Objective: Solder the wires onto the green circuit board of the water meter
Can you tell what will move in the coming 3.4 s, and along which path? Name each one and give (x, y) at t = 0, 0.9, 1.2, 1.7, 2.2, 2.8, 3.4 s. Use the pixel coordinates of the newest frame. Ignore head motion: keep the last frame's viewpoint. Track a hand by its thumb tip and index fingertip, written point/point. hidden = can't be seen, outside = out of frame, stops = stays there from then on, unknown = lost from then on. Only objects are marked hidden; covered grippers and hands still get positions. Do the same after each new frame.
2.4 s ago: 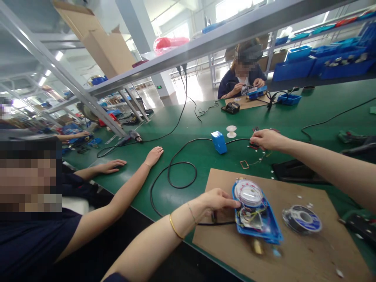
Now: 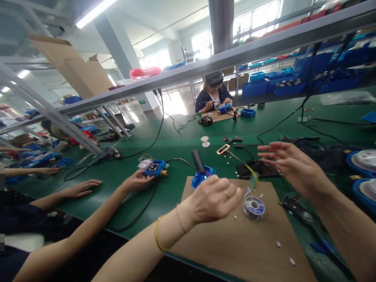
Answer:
green circuit board with cable: (253, 180) (261, 207) (259, 202) stops
blue plastic cover: (203, 178) (189, 191) stops
black battery with wires: (199, 162) (233, 188) hidden hidden hidden hidden (267, 272)
left hand: (234, 194)/(236, 195) (244, 205)/(246, 199) (229, 193)/(230, 187) (254, 230)/(259, 234) (271, 235)/(266, 240) (267, 239)/(268, 246) (261, 242)/(268, 248)
right hand: (266, 162)/(261, 152) (252, 193)/(255, 190) (253, 189)/(255, 185) (260, 226)/(262, 241) (287, 254)/(276, 239) (285, 231)/(282, 229) (268, 236)/(273, 249)

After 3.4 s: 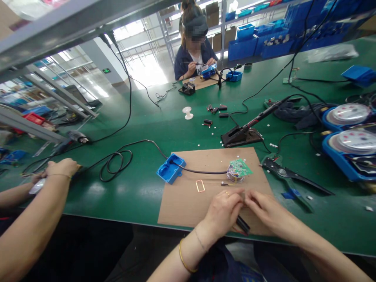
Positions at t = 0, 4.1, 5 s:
black battery with wires: (243, 224) (235, 228) (239, 221)
wire stripper pliers: (286, 174) (299, 187) (286, 171)
left hand: (239, 203)/(245, 206) (240, 205)/(236, 206) (237, 202)/(227, 203)
right hand: (245, 196)/(248, 205) (294, 202)/(296, 182) (248, 117)/(251, 122)

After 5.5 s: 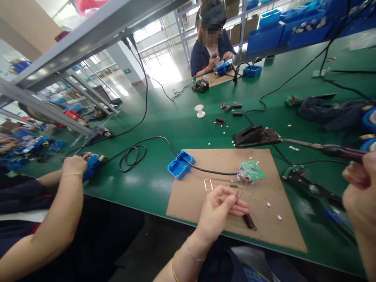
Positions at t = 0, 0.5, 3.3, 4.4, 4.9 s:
black battery with wires: (248, 221) (253, 218) (253, 225) (226, 156) (226, 154)
soldering iron: hidden hidden (310, 166) (259, 159) (262, 130)
left hand: (240, 193)/(236, 198) (255, 195)/(247, 199) (265, 198)/(253, 205) (238, 166)/(236, 168) (239, 165)/(238, 167)

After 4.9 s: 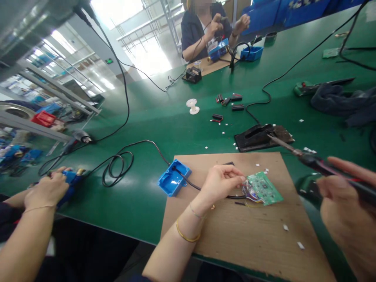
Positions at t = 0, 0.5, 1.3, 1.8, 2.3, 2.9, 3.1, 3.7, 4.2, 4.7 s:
soldering iron: (326, 168) (317, 165) (308, 167) (317, 167) (285, 193) (285, 194) (285, 194) (325, 166) (314, 171) (311, 172)
right hand: (320, 174)/(330, 161) (315, 155)/(323, 170) (304, 154)/(313, 167) (320, 157)/(328, 169) (264, 188)/(269, 179) (264, 187)/(266, 180) (265, 187)/(266, 179) (335, 158)/(334, 170) (313, 161)/(323, 175) (310, 161)/(316, 172)

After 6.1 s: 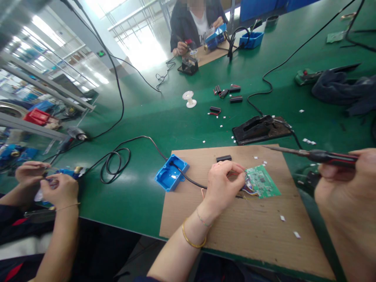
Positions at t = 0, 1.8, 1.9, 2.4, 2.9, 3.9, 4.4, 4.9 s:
soldering iron: hidden (287, 96) (288, 94) (303, 91) stops
left hand: (244, 175)/(245, 178) (179, 145)/(167, 131) (186, 146)/(174, 132) outside outside outside unknown

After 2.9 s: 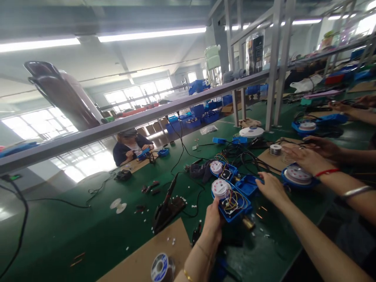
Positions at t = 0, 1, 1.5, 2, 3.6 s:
blue water meter: (230, 199) (226, 213) (226, 209) (225, 205) hidden
blue water meter: (222, 170) (229, 154) (259, 113) (306, 47) outside
left hand: (217, 195)/(226, 202) (214, 202)/(220, 214) unknown
right hand: (254, 177)/(257, 174) (226, 156)/(238, 141) unknown

